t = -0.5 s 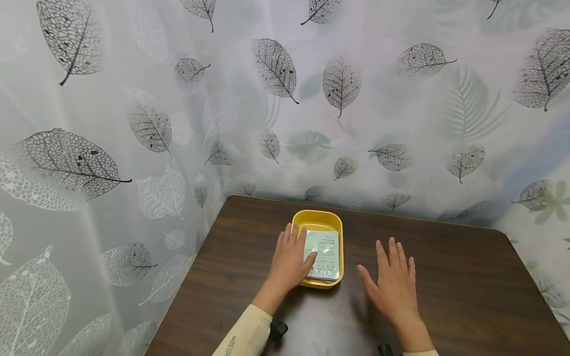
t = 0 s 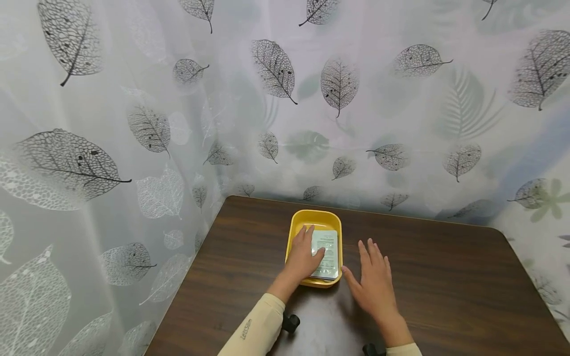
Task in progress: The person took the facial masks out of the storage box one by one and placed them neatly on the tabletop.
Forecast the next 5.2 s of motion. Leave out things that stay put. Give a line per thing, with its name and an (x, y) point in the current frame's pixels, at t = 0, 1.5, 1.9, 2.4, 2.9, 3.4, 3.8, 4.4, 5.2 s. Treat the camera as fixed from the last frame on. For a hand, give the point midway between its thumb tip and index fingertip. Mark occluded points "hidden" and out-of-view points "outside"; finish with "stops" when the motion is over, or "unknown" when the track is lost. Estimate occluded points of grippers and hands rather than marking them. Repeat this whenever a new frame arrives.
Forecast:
pale green facial mask packet: (324, 253) (324, 253) (324, 253) (324, 253) (324, 253) (314, 252) (311, 255) (309, 255) (313, 248)
left hand: (321, 237) (309, 237) (303, 248) (305, 256) stops
right hand: (354, 256) (342, 260) (341, 239) (332, 233) (328, 232) (325, 234) (324, 238) (326, 231) (328, 237)

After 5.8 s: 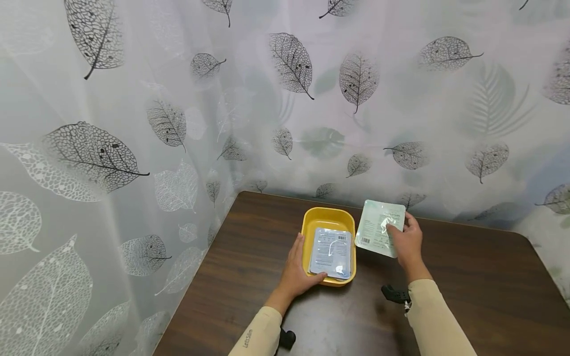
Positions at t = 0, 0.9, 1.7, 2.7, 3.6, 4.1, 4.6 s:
pale green facial mask packet: (380, 228) (376, 245) (374, 243) stops
light blue facial mask packet with text: (330, 252) (330, 252) (330, 252) (330, 252) (323, 249) stops
right hand: (396, 218) (393, 239) (398, 245) (366, 225) (334, 236) stops

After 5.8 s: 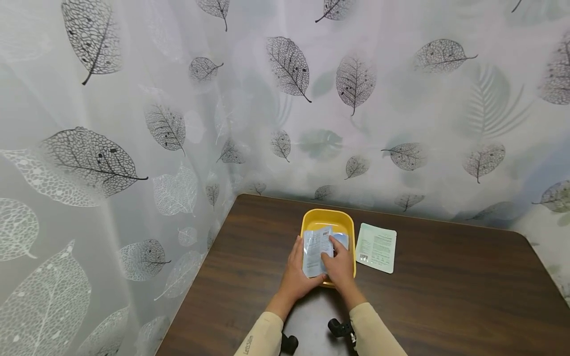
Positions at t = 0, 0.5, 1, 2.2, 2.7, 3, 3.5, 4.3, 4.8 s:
light blue facial mask packet with text: (318, 252) (321, 247) (353, 218) (402, 251) (400, 253) (401, 253) (402, 254) (403, 260) (403, 260)
right hand: (328, 244) (336, 241) (372, 214) (421, 250) (419, 258) (420, 259) (424, 258) (396, 207) (353, 222)

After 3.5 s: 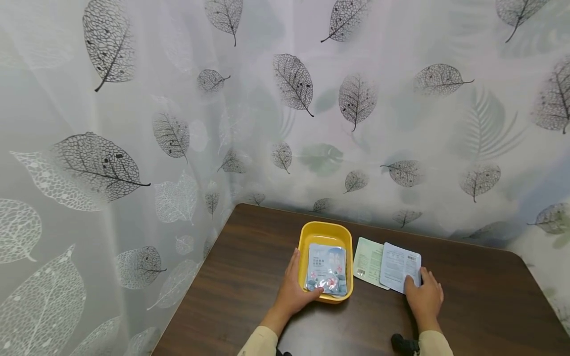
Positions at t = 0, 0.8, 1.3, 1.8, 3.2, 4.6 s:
blue facial mask packet with pink flowers: (327, 269) (327, 269) (327, 269) (322, 264) (317, 265) (399, 230)
right hand: (421, 273) (395, 221) (352, 235) (327, 258) (326, 256) (419, 224)

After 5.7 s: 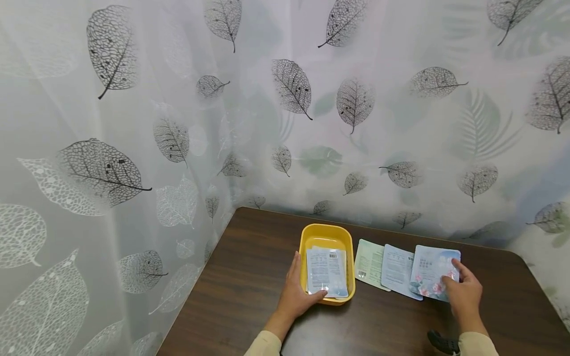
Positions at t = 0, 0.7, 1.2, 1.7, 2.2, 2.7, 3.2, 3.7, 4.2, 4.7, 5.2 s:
right hand: (454, 267) (451, 281) (455, 282) (457, 283) (461, 271) (421, 230) (361, 230) (336, 252) (330, 256) stops

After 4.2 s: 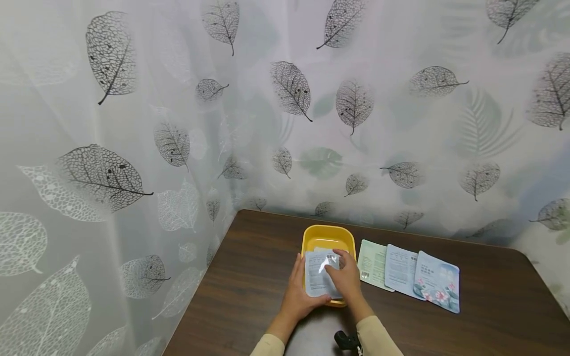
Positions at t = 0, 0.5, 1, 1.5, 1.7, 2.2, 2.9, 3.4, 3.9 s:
light blue facial mask packet with text: (322, 273) (321, 272) (320, 271) (327, 262) (336, 257) (378, 256) (378, 292) stops
right hand: (332, 258) (330, 261) (332, 261) (343, 254) (355, 250) (400, 250) (395, 283) (390, 289) (389, 290)

